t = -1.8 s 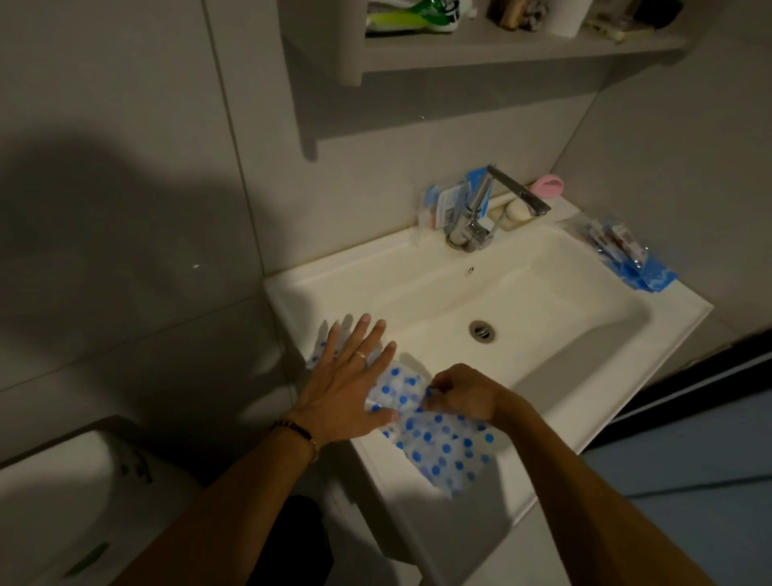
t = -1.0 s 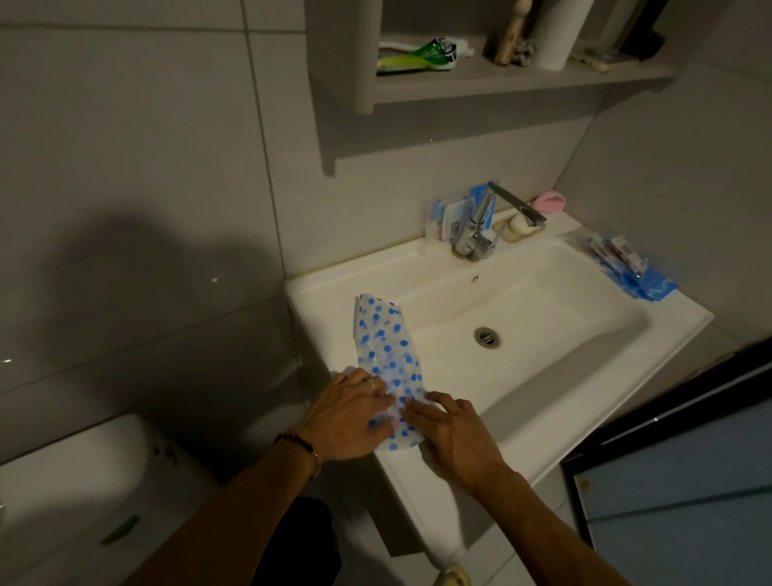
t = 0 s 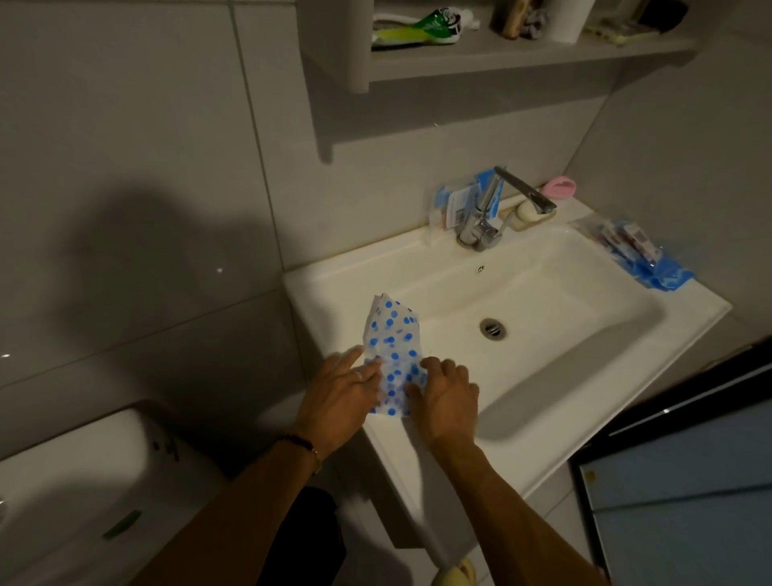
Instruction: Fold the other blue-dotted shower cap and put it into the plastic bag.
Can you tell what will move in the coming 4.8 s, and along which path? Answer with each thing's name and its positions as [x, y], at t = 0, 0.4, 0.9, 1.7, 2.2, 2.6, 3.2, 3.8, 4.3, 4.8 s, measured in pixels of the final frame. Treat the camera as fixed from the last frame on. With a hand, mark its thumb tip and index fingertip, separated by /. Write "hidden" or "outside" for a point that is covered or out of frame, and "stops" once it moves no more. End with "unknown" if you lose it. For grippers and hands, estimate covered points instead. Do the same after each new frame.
left hand: [370, 407]/[382, 376] [375, 394]/[379, 360] [374, 395]/[380, 361] [382, 384]/[383, 365] [385, 383]/[392, 354] [382, 388]/[387, 360] [390, 399]/[385, 370] [381, 383]/[384, 360] [375, 379]/[382, 351] [375, 380]/[385, 348]
right hand: [404, 381]/[422, 369] [402, 407]/[404, 367] [394, 413]/[396, 380] [410, 381]/[413, 378] [384, 385]/[394, 367] [420, 401]/[420, 370] [412, 413]/[412, 376] [401, 373]/[401, 366] [393, 389]/[396, 356] [388, 397]/[394, 369]

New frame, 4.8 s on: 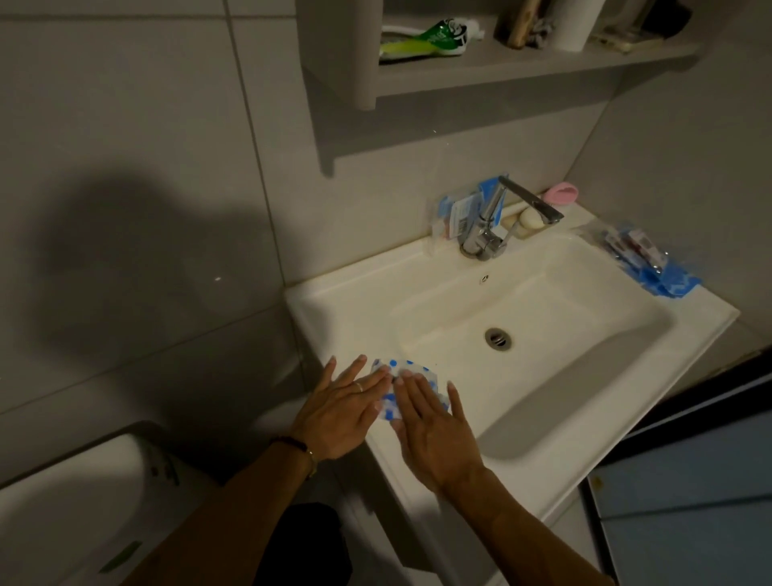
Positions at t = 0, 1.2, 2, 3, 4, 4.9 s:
blue-dotted shower cap: [401, 384] hidden [403, 400] [450, 360] [481, 297] [539, 357]
clear and blue plastic bag with barcode label: [466, 213] [466, 213] [466, 213] [466, 213] [471, 219] [507, 363]
left hand: [383, 402]/[391, 366] [384, 402]/[393, 369] [382, 400]/[388, 369] [428, 354]/[426, 343] [428, 259]/[432, 264] [531, 330]/[542, 306]
right hand: [397, 417]/[401, 387] [383, 390]/[389, 359] [423, 413]/[424, 375] [453, 364]/[448, 355] [489, 298]/[487, 296] [550, 362]/[547, 348]

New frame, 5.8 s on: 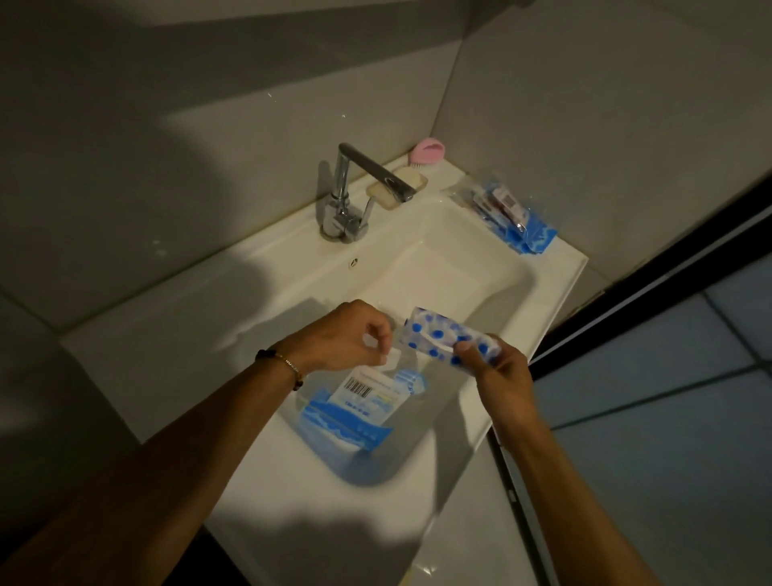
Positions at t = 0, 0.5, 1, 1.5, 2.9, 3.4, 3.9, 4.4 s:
blue-dotted shower cap: [446, 338] [437, 344] [409, 340] [401, 372] [421, 338] [459, 301] [507, 261] [535, 186]
clear and blue plastic bag with barcode label: [362, 401] [363, 389] [385, 401] [385, 402] [421, 378] [474, 339] [537, 280] [552, 204]
left hand: [388, 359]/[389, 353] [414, 351]/[423, 312] [409, 346]/[414, 300] [405, 339]/[399, 301] [405, 301]/[398, 282] [416, 300]/[425, 290] [467, 258]/[482, 233] [491, 188]/[504, 178]
right hand: [460, 341]/[455, 342] [452, 332]/[448, 330] [425, 324]/[421, 317] [430, 307]/[428, 296] [455, 307]/[453, 296] [477, 271]/[494, 258] [532, 319]/[527, 271] [532, 220]/[548, 190]

